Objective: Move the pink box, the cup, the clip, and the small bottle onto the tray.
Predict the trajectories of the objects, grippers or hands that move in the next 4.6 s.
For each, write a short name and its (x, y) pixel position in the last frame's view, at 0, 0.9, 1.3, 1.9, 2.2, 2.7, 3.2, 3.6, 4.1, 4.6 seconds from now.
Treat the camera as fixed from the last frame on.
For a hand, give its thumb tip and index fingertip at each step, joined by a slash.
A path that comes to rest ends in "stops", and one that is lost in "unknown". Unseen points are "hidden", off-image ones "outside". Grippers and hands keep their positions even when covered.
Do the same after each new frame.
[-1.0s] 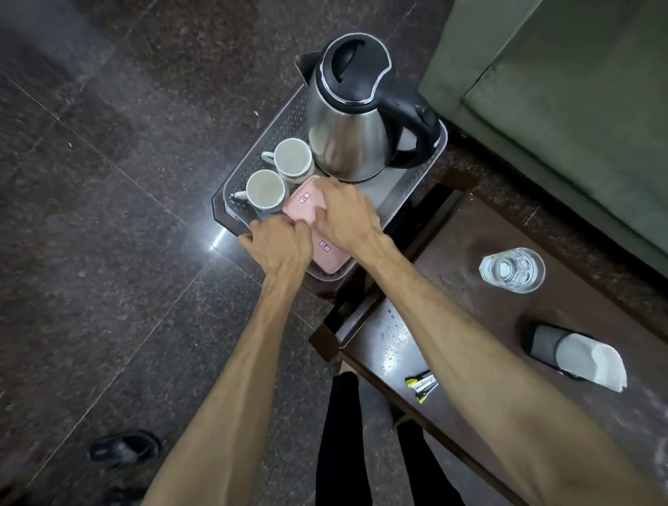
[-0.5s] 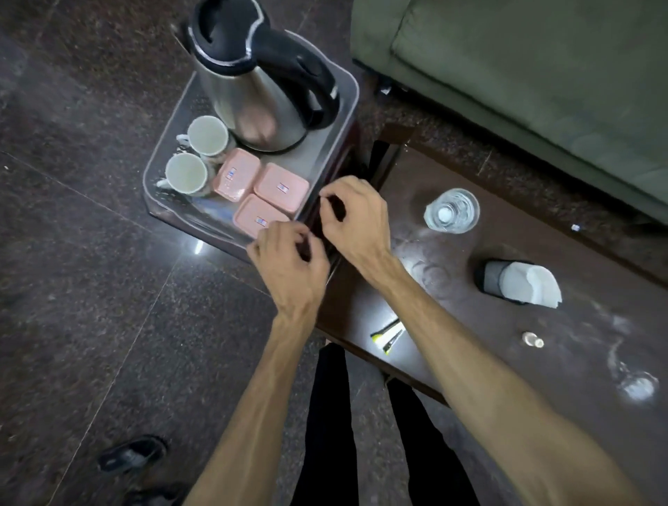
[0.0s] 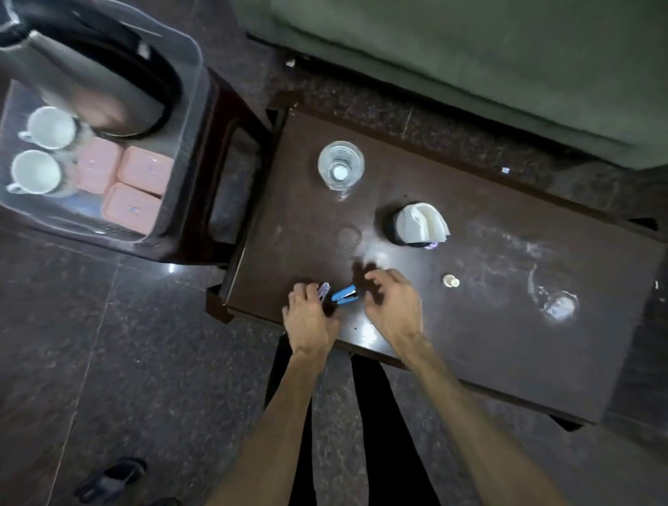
blue stapler: (345, 295) (242, 208) (142, 172) (148, 178) stops
gray and yellow stapler: (323, 292) (201, 231) (115, 201) (127, 213) stops
small purple bottle: hidden hidden hidden hidden hidden (442, 248) (427, 252) (425, 265) (295, 252) (100, 174)
small cream bottle: (450, 281) (450, 281) (450, 281) (450, 281) (450, 281) (456, 283) (468, 288) (451, 285) (322, 252) (153, 170)
left hand: (339, 314)/(318, 295) (218, 229)/(173, 209) (112, 191)/(95, 196) (188, 230)/(180, 225) (333, 267)/(337, 259) (454, 278)/(448, 251) (433, 265)/(430, 246) (427, 267)/(416, 264) (300, 250)/(291, 252) (103, 181)/(91, 183)
right hand: (371, 297)/(366, 279) (234, 220)/(245, 211) (133, 181)/(147, 166) (219, 213)/(216, 208) (353, 264)/(348, 257) (464, 287)/(472, 271) (472, 291)/(470, 287) (454, 292)/(452, 284) (322, 259)/(322, 253) (144, 174)/(147, 164)

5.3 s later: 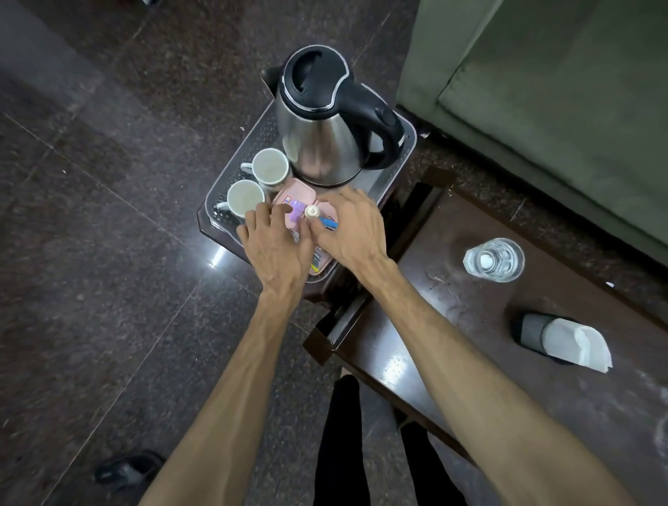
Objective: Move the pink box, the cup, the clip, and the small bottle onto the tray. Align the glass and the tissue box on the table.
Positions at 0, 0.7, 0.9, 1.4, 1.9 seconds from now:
clear drinking glass: (494, 261) (494, 261) (494, 261) (500, 260) (506, 328)
black tissue holder with tissues: (564, 340) (564, 340) (564, 340) (567, 339) (578, 375)
left hand: (302, 220)/(288, 218) (494, 320)/(489, 281) (527, 303)/(513, 235) (513, 287)/(505, 241) (520, 359)/(517, 310)
right hand: (316, 218)/(323, 204) (524, 341)/(547, 321) (533, 352)/(602, 326) (549, 351)/(611, 326) (560, 383)/(620, 365)

